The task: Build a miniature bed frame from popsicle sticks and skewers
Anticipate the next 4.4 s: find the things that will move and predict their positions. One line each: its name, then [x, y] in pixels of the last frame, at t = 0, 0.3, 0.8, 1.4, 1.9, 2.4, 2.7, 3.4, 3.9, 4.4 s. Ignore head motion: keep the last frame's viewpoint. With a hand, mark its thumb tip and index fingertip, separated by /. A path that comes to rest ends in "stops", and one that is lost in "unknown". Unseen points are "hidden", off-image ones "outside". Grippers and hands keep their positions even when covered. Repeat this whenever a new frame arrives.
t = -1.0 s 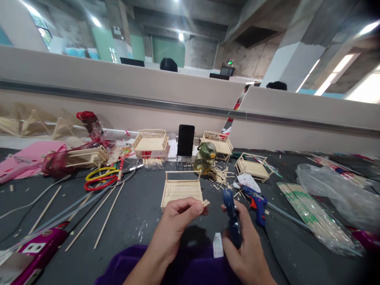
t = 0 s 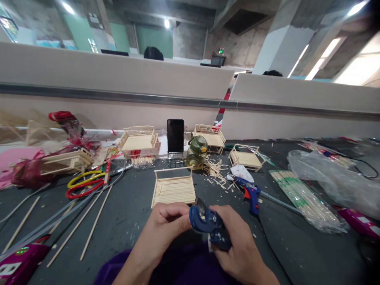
blue cutting pliers: [210, 225] [219, 228] [231, 200] [217, 209] [201, 218] stops
short wooden stick piece: [198, 209] [199, 206] [202, 202] [182, 191] [164, 183] [184, 197] [144, 180] hidden hidden hidden
short wooden stick piece: [199, 212] [201, 209] [203, 204] hidden hidden [188, 195] [171, 191] [163, 184] hidden hidden
left hand: [199, 220]/[198, 225] [209, 217]/[209, 229] [202, 203]/[203, 215] [183, 192]/[186, 196] [164, 186]/[168, 190] [185, 199]/[189, 205] [144, 181]/[148, 179] [152, 195]/[156, 191] [157, 196]/[162, 188] [157, 196]/[161, 185]
right hand: [216, 235]/[209, 213] [217, 237]/[211, 225] [220, 214]/[218, 212] [213, 215]/[225, 201] [209, 200]/[208, 194] [188, 194]/[190, 197] [170, 185]/[173, 191] [166, 183]/[165, 189] [166, 190]/[162, 191] [166, 187]/[162, 188]

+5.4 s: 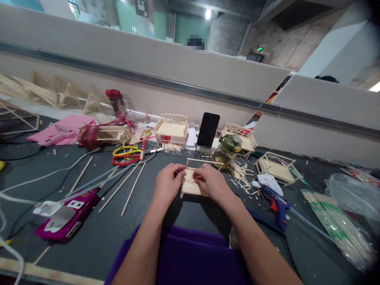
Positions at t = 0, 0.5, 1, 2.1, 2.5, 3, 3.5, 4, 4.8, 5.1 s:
short wooden stick piece: hidden hidden hidden [208, 175] [196, 167] [186, 162] [185, 140] [187, 161] [186, 164] [186, 165]
short wooden stick piece: hidden hidden hidden [212, 177] [222, 170] [231, 169] [256, 161] [223, 168] stops
left hand: [183, 172]/[187, 170] [188, 175]/[189, 176] [192, 175]/[190, 182] [209, 177]/[210, 174] [201, 169]/[197, 161] [191, 164]/[185, 158] [189, 146]/[185, 143] [187, 160]/[185, 159] [185, 165]/[184, 154] [185, 165]/[185, 154]
right hand: [197, 178]/[194, 180] [208, 173]/[204, 171] [221, 171]/[216, 169] [213, 176]/[209, 175] [221, 173]/[220, 165] [232, 170]/[231, 166] [255, 161]/[253, 160] [228, 169]/[225, 169] [225, 170]/[227, 163] [224, 170]/[226, 163]

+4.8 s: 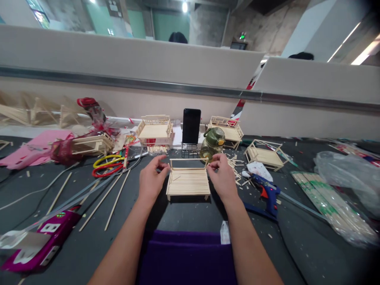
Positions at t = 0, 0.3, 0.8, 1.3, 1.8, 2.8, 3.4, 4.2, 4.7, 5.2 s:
left hand: [168, 167]/[167, 156] [168, 168]/[167, 156] [169, 168]/[168, 156] [169, 168]/[169, 155] [168, 167]/[168, 159] [169, 167]/[170, 164] [169, 168]/[171, 166] stops
right hand: [210, 166]/[211, 159] [210, 166]/[211, 158] [209, 166]/[209, 157] [210, 165]/[210, 153] [215, 162]/[216, 162] [211, 167]/[209, 169] stops

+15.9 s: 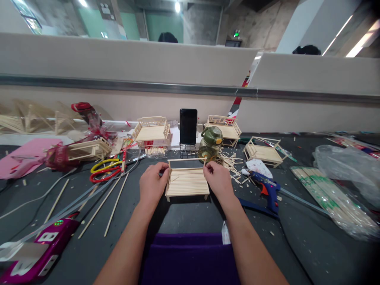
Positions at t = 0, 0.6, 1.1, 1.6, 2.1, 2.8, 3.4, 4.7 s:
short wooden stick piece: [169, 166] [169, 166] [175, 171] [171, 172] hidden hidden [163, 165] [170, 167]
short wooden stick piece: [205, 164] [204, 164] [194, 171] [188, 175] [198, 170] [213, 161] [214, 162] [205, 164]
left hand: [168, 169]/[169, 168] [167, 168]/[168, 168] [174, 174]/[176, 173] [170, 174]/[173, 175] [163, 175]/[164, 176] [167, 174]/[167, 180] [166, 167]/[164, 163] [170, 169]/[169, 169]
right hand: [206, 167]/[205, 172] [206, 168]/[206, 173] [196, 173]/[196, 177] [189, 178]/[190, 180] [178, 177]/[176, 180] [217, 162]/[212, 159] [213, 161]/[215, 162] [206, 167]/[205, 169]

